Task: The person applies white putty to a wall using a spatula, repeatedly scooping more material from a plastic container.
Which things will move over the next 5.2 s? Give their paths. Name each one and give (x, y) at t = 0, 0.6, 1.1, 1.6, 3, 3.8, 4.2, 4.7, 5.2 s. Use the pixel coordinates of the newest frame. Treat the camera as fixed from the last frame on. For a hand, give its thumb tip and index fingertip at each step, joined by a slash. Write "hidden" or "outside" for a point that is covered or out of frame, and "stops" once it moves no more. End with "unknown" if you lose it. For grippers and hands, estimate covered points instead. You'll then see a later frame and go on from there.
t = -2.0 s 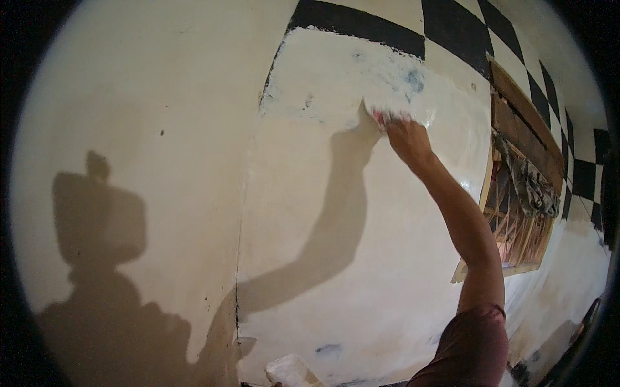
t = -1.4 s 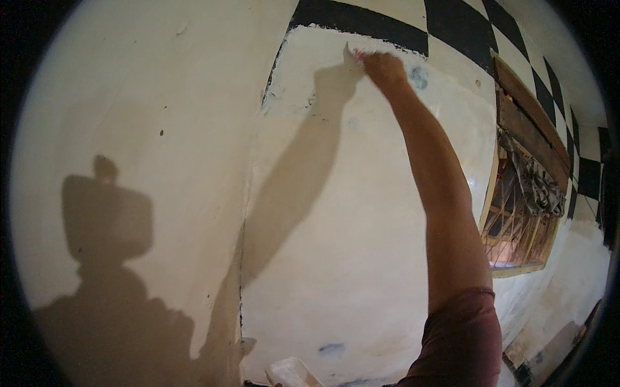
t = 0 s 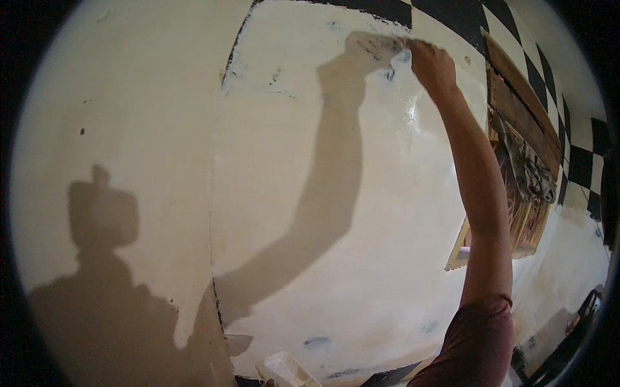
red plastic putty spatula: (407, 44) (382, 162) (290, 53) (253, 77) (323, 92) (295, 279) (355, 352) (364, 364) (365, 362)
translucent plastic putty container: (290, 373) (289, 378) (295, 377) (285, 379) outside outside (321, 379) (345, 368) (350, 366)
left hand: (371, 49)/(375, 44) (285, 381)/(287, 381) (277, 384)/outside outside outside outside (301, 383)/(305, 382) (333, 368)/(331, 368) (340, 367)/(338, 365)
right hand: (416, 50)/(409, 43) (378, 180)/(374, 156) (308, 64)/(294, 50) (276, 93)/(259, 83) (343, 109)/(324, 95) (311, 302)/(302, 280) (373, 349)/(366, 350) (373, 361)/(373, 359) (373, 360)/(375, 359)

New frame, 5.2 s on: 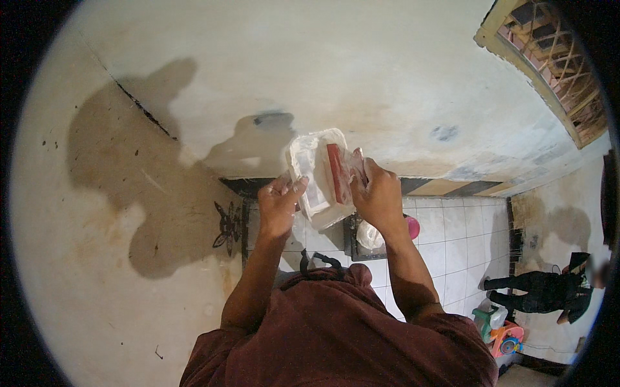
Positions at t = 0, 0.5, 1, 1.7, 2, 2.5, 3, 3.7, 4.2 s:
red plastic putty spatula: (344, 174) (345, 173) (350, 179) (343, 191) (348, 172) (391, 53) hidden hidden hidden
translucent plastic putty container: (321, 177) (330, 178) (332, 186) (329, 182) (319, 171) (272, 180) (221, 145) (196, 130) (190, 132)
left hand: (304, 180)/(303, 174) (316, 181)/(314, 170) (323, 190)/(320, 179) (315, 186)/(314, 177) (290, 180)/(293, 179) (255, 189)/(260, 183) (214, 174)/(213, 162) (183, 160)/(192, 151) (183, 162)/(192, 154)
right hand: (358, 173)/(362, 172) (360, 178)/(364, 173) (370, 177)/(365, 175) (366, 187)/(362, 183) (374, 177)/(364, 168) (418, 87)/(418, 70) unknown

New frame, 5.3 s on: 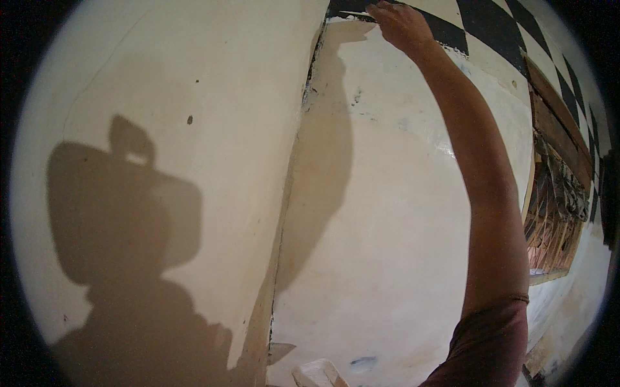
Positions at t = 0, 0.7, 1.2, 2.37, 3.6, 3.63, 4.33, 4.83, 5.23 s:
red plastic putty spatula: (360, 14) (342, 59) (351, 92) (320, 99) hidden hidden (354, 108) (340, 127) (329, 141)
translucent plastic putty container: (320, 376) (323, 383) (334, 386) outside outside outside outside outside outside
left hand: outside/(308, 386) outside outside outside outside outside outside outside outside
right hand: (381, 18)/(378, 14) (358, 73)/(352, 68) (366, 111)/(362, 105) (335, 109)/(318, 106) (389, 83)/(380, 77) (379, 65)/(379, 62) (364, 120)/(358, 108) (369, 72)/(367, 71) (330, 152)/(324, 142)

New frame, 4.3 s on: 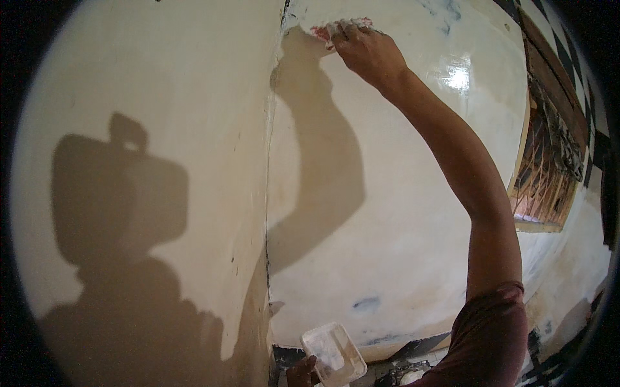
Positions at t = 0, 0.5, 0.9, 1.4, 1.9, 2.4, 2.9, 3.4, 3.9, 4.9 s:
red plastic putty spatula: (332, 32) (318, 51) (307, 66) (324, 77) (322, 68) (321, 58) (320, 48) (417, 46) (395, 68) (335, 131)
left hand: (305, 363)/(311, 355) (306, 363)/(316, 358) (300, 370)/(309, 360) (301, 370)/(303, 360) (308, 374)/(310, 360) (310, 373)/(311, 359) (302, 372)/(306, 360) (304, 372)/(307, 361) (308, 372)/(313, 362) (303, 374)/(307, 371)
right hand: (344, 43)/(336, 32) outside (309, 76)/(303, 67) (319, 108)/(320, 101) (337, 3)/outside outside (344, 61)/(325, 53) (440, 50)/(420, 38) outside (334, 149)/(325, 132)

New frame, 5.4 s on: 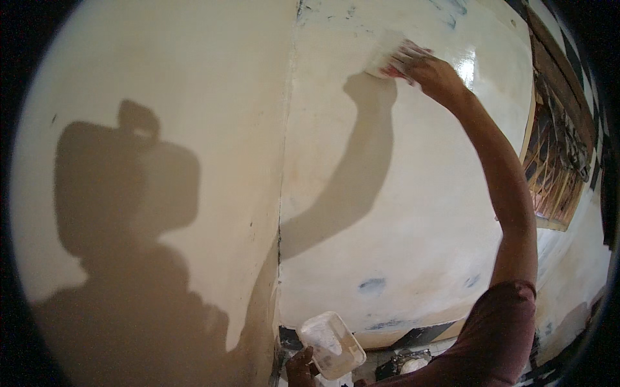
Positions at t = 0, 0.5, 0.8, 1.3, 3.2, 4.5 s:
red plastic putty spatula: (392, 57) (375, 63) (362, 67) (333, 73) (432, 317) (432, 303)
translucent plastic putty container: (331, 345) (341, 353) (341, 356) (332, 346) (403, 326) (398, 316)
left hand: (310, 356)/(313, 357) (315, 364)/(319, 362) (313, 364)/(324, 360) (308, 356)/(314, 350) (393, 330)/(389, 327) (390, 328)/(383, 327)
right hand: (415, 68)/(394, 56) (349, 1)/outside (369, 84)/(356, 62) (326, 94)/(322, 79) (442, 317)/(442, 310) (445, 303)/(440, 300)

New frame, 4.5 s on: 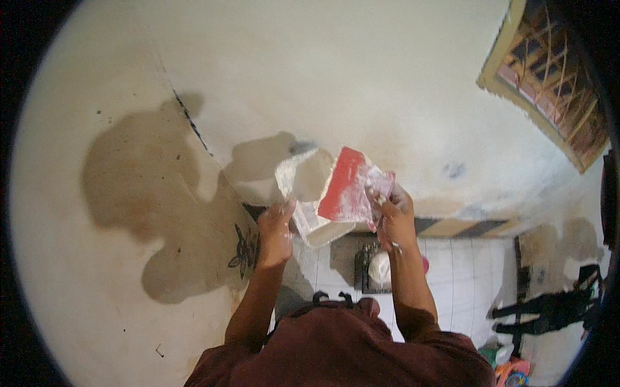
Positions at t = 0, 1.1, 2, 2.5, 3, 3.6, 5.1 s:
red plastic putty spatula: (353, 188) hidden outside outside hidden hidden outside
translucent plastic putty container: (312, 197) (224, 209) (239, 214) (242, 213) (243, 217) (239, 223) (258, 208)
left hand: (296, 212)/(292, 210) (202, 218)/(213, 224) (216, 221)/(223, 214) (218, 222)/(221, 212) (224, 231)/(227, 221) (219, 234)/(228, 229) (238, 222)/(240, 208)

